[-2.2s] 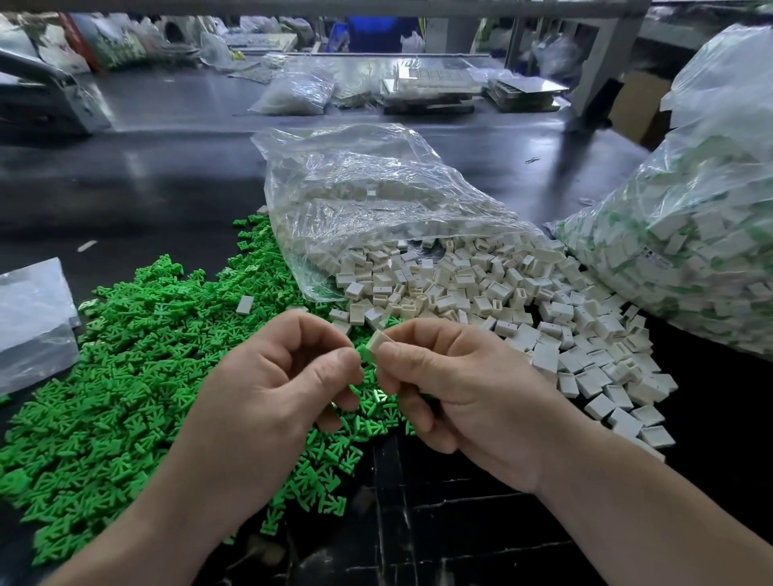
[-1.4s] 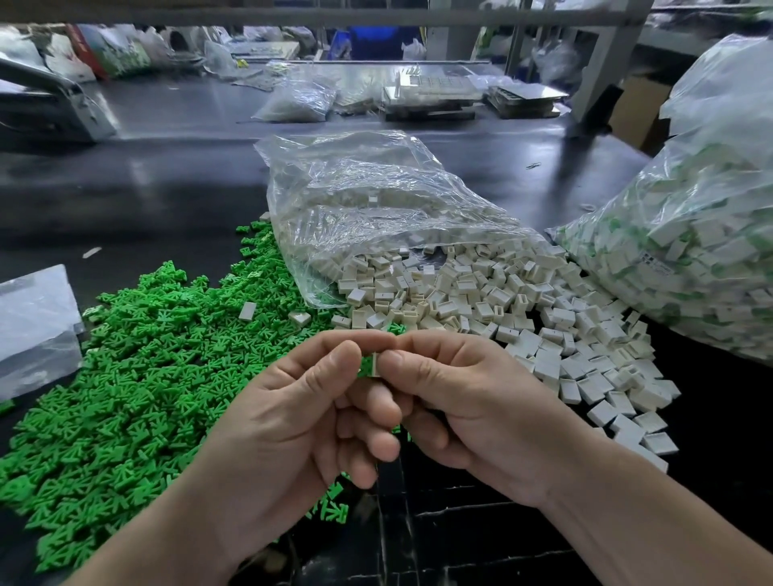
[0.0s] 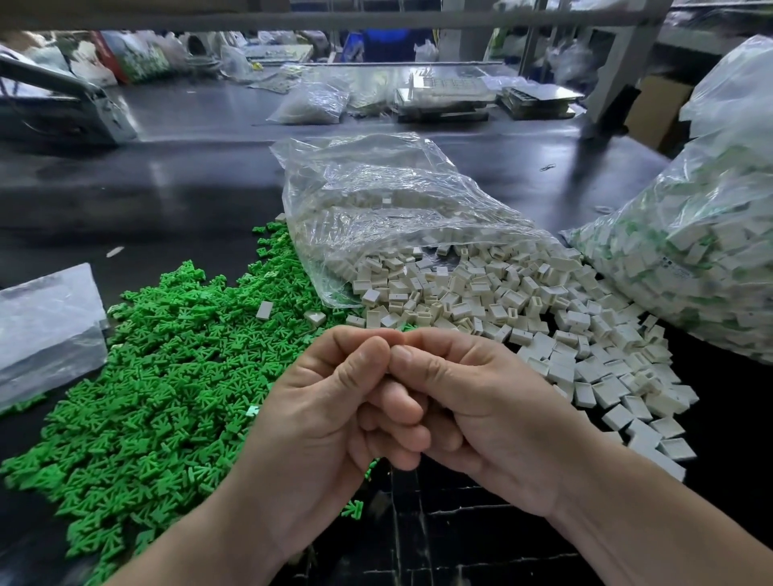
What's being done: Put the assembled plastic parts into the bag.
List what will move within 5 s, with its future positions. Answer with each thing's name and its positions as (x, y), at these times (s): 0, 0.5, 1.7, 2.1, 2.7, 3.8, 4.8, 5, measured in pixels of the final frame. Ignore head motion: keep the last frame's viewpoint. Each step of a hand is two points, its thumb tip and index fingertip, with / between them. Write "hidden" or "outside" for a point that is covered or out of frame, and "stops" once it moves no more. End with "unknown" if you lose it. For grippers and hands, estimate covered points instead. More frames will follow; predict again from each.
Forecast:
white plastic housing: hidden (396, 355) (480, 346) (465, 368) (441, 402) (453, 391) (444, 402) (443, 405)
white plastic housing: hidden hidden hidden (388, 393) hidden (406, 348) (396, 350) (395, 351)
green plastic clip: hidden hidden hidden hidden hidden (360, 347) (384, 351) (384, 351)
left hand: (393, 350)/(410, 342) (372, 366)/(390, 345) (400, 404)/(400, 382) (408, 401)/(398, 379) (436, 390)/(407, 352) (347, 348)/(362, 337) (372, 358)/(382, 359) (374, 360)/(384, 363)
right hand: (388, 355)/(363, 376) (397, 353)/(408, 388) (442, 314)/(450, 319) (421, 335)/(422, 347) (396, 359)/(392, 383) (405, 347)/(409, 361) (398, 345)/(396, 364) (401, 348)/(394, 368)

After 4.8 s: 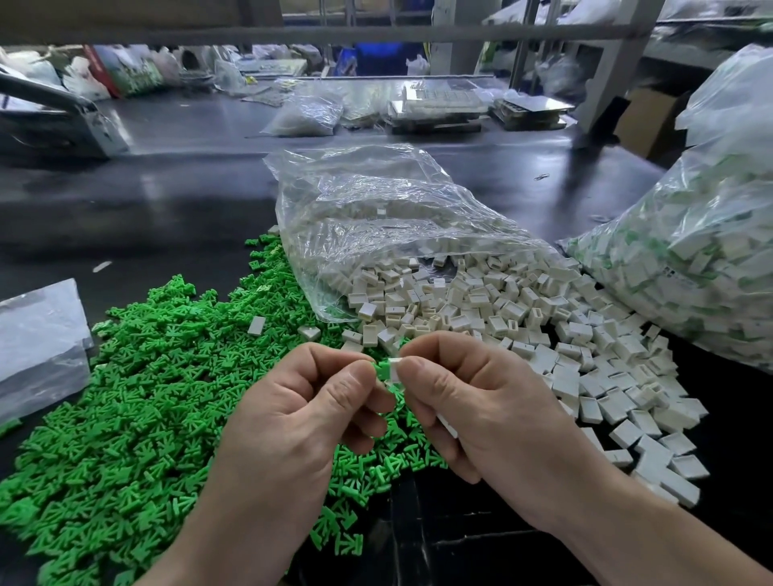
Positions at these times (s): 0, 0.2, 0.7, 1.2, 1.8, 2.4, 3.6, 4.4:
white plastic housing: (447, 425) (445, 429) (449, 437) (445, 449) (479, 413) (513, 378) (463, 426) (475, 397)
white plastic housing: (395, 370) (394, 371) (389, 382) (382, 383) hidden hidden hidden hidden
white plastic housing: hidden hidden hidden hidden hidden hidden (410, 393) (434, 359)
left hand: (369, 379)/(379, 379) (371, 382)/(382, 384) (376, 373)/(414, 356) (380, 373)/(410, 360) (393, 370)/(413, 359) (387, 386)/(387, 326) (432, 396)/(399, 400) (359, 420)/(342, 412)
right hand: (396, 364)/(395, 385) (399, 367)/(393, 389) (395, 368)/(369, 387) (396, 375)/(375, 402) (391, 368)/(369, 390) (485, 319)/(475, 332) (401, 379)/(412, 408) (432, 365)/(423, 358)

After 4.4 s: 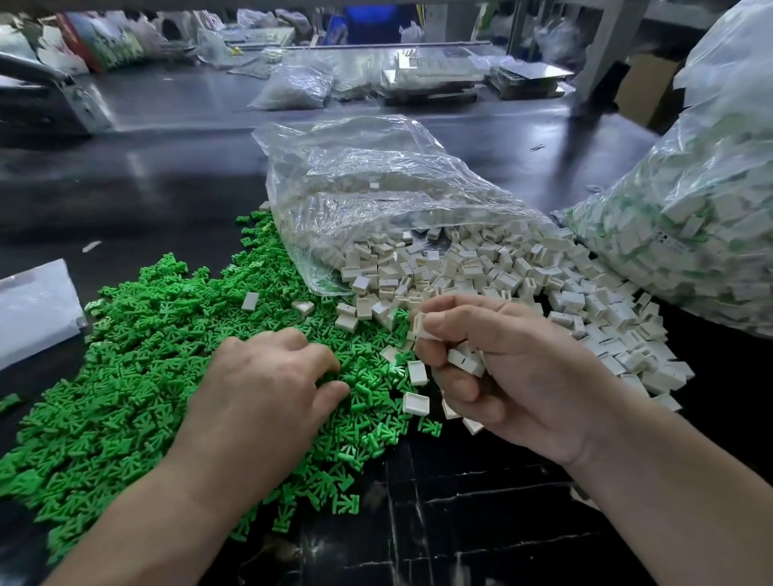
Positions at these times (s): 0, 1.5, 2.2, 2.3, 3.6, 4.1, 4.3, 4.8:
white plastic housing: (466, 361) (452, 400) (451, 405) (450, 399) hidden hidden hidden hidden
white plastic housing: (425, 326) (389, 354) hidden hidden hidden hidden hidden hidden
white plastic housing: hidden hidden hidden hidden (397, 355) (409, 374) (418, 343) (403, 334)
left hand: (353, 388)/(337, 382) (375, 341)/(412, 333) (392, 355)/(407, 334) (387, 343)/(411, 328) (403, 365)/(398, 347) (395, 373)/(400, 359) (375, 373)/(356, 346) (358, 352)/(365, 351)
right hand: (423, 332)/(415, 325) (394, 357)/(378, 373) (385, 356)/(371, 378) (390, 347)/(372, 367) (401, 336)/(405, 345) (393, 360)/(389, 358) (415, 330)/(402, 330) (403, 340)/(401, 341)

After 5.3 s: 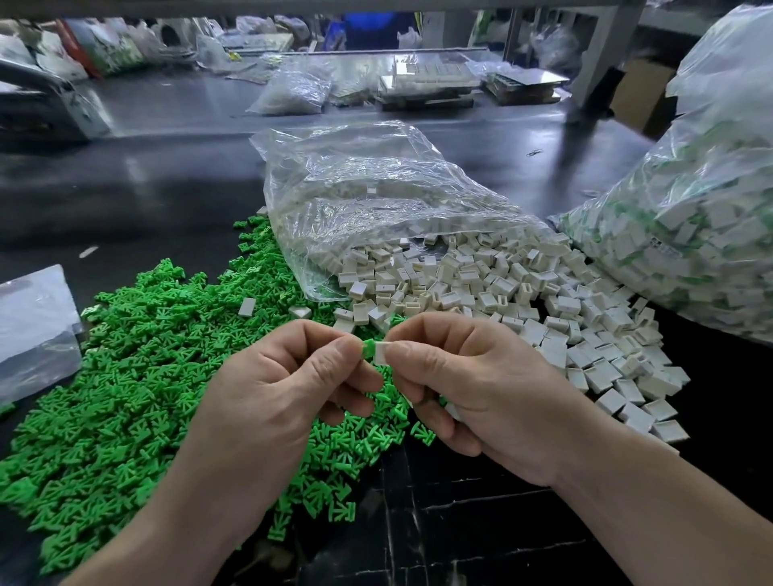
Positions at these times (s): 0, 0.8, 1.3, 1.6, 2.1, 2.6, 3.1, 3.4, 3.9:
white plastic housing: (382, 353) (383, 370) (384, 362) (384, 358) (384, 351) hidden hidden hidden hidden
green plastic clip: (368, 350) (374, 371) (373, 363) (373, 358) (372, 351) hidden hidden hidden hidden
white plastic housing: hidden hidden hidden hidden hidden hidden (393, 390) (387, 360) (429, 334)
handful of assembled white and green parts: (452, 410) (462, 418) (453, 417) (448, 419) (448, 409) (492, 347) (479, 364) (452, 403) (471, 366)
left hand: (361, 347)/(364, 355) (377, 363)/(402, 349) (385, 366)/(400, 350) (385, 360)/(396, 348) (368, 341)/(385, 336) (433, 423)/(446, 383) (397, 398)/(400, 369) (407, 387)/(384, 332) (377, 408)/(345, 391)
right hand: (380, 349)/(382, 365) (386, 371)/(374, 386) (381, 362)/(374, 382) (381, 364)/(370, 384) (389, 351)/(391, 374) (456, 313)/(441, 291) (418, 320)/(433, 326) (380, 347)/(384, 358) (425, 326)/(426, 327)

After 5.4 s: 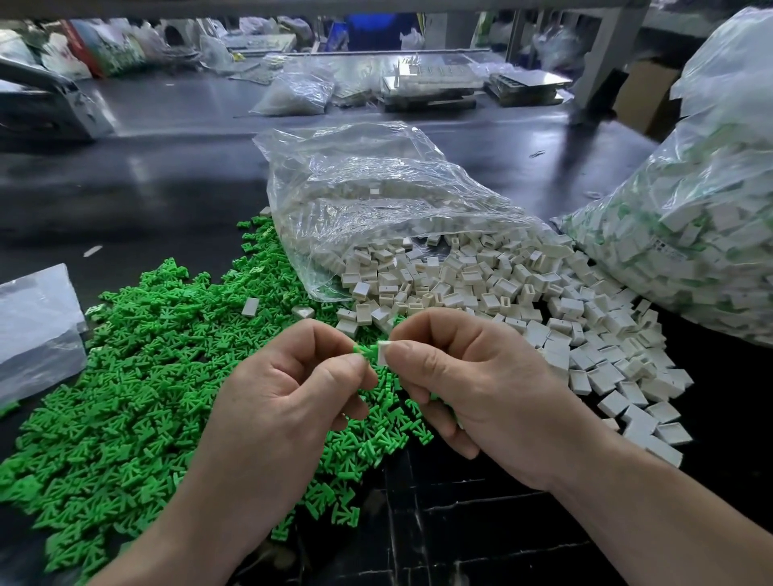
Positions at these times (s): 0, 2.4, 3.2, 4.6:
green plastic clip: (368, 354) (385, 362) hidden hidden
white plastic housing: (398, 365) (398, 365) (398, 365) (412, 402)
handful of assembled white and green parts: hidden (450, 405) (502, 345) (458, 388)
left hand: (356, 360)/(369, 370) (389, 381)/(393, 350) (390, 383)/(376, 320) (410, 394)/(406, 398)
right hand: (386, 351)/(389, 370) (402, 360)/(389, 374) (481, 290)/(457, 293) (404, 343)/(401, 350)

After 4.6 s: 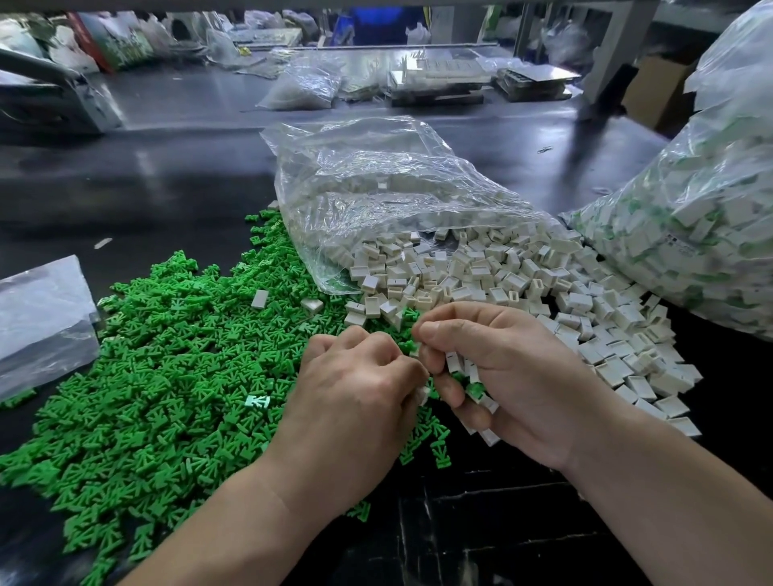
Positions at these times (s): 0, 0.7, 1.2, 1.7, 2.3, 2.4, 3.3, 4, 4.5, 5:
white plastic housing: (422, 394) (383, 321) (398, 323) (410, 325) (407, 337) (403, 334) (395, 343) (400, 348) (395, 343) hidden
green plastic clip: hidden hidden hidden hidden (365, 331) (362, 325) (382, 343) (387, 347) (388, 344) hidden
handful of assembled white and green parts: (469, 379) (460, 400) (456, 395) (465, 389) (461, 398) (461, 398) (460, 413) (469, 408) (466, 414) (461, 417)
left hand: (420, 385)/(415, 390) (405, 329)/(388, 318) (418, 348)/(414, 334) (377, 387)/(363, 378) (366, 344)/(368, 323) (370, 343)/(361, 328) (370, 341)/(375, 351) (383, 335)/(422, 320) (387, 336)/(421, 315) (396, 343)/(418, 321)
right hand: (414, 335)/(412, 341) (396, 346)/(379, 345) (401, 332)/(394, 365) (410, 333)/(396, 351) (402, 337)/(384, 345) (398, 339)/(386, 351) (392, 342)/(386, 363) (403, 331)/(378, 360) (404, 331)/(371, 356) (390, 335)/(369, 363)

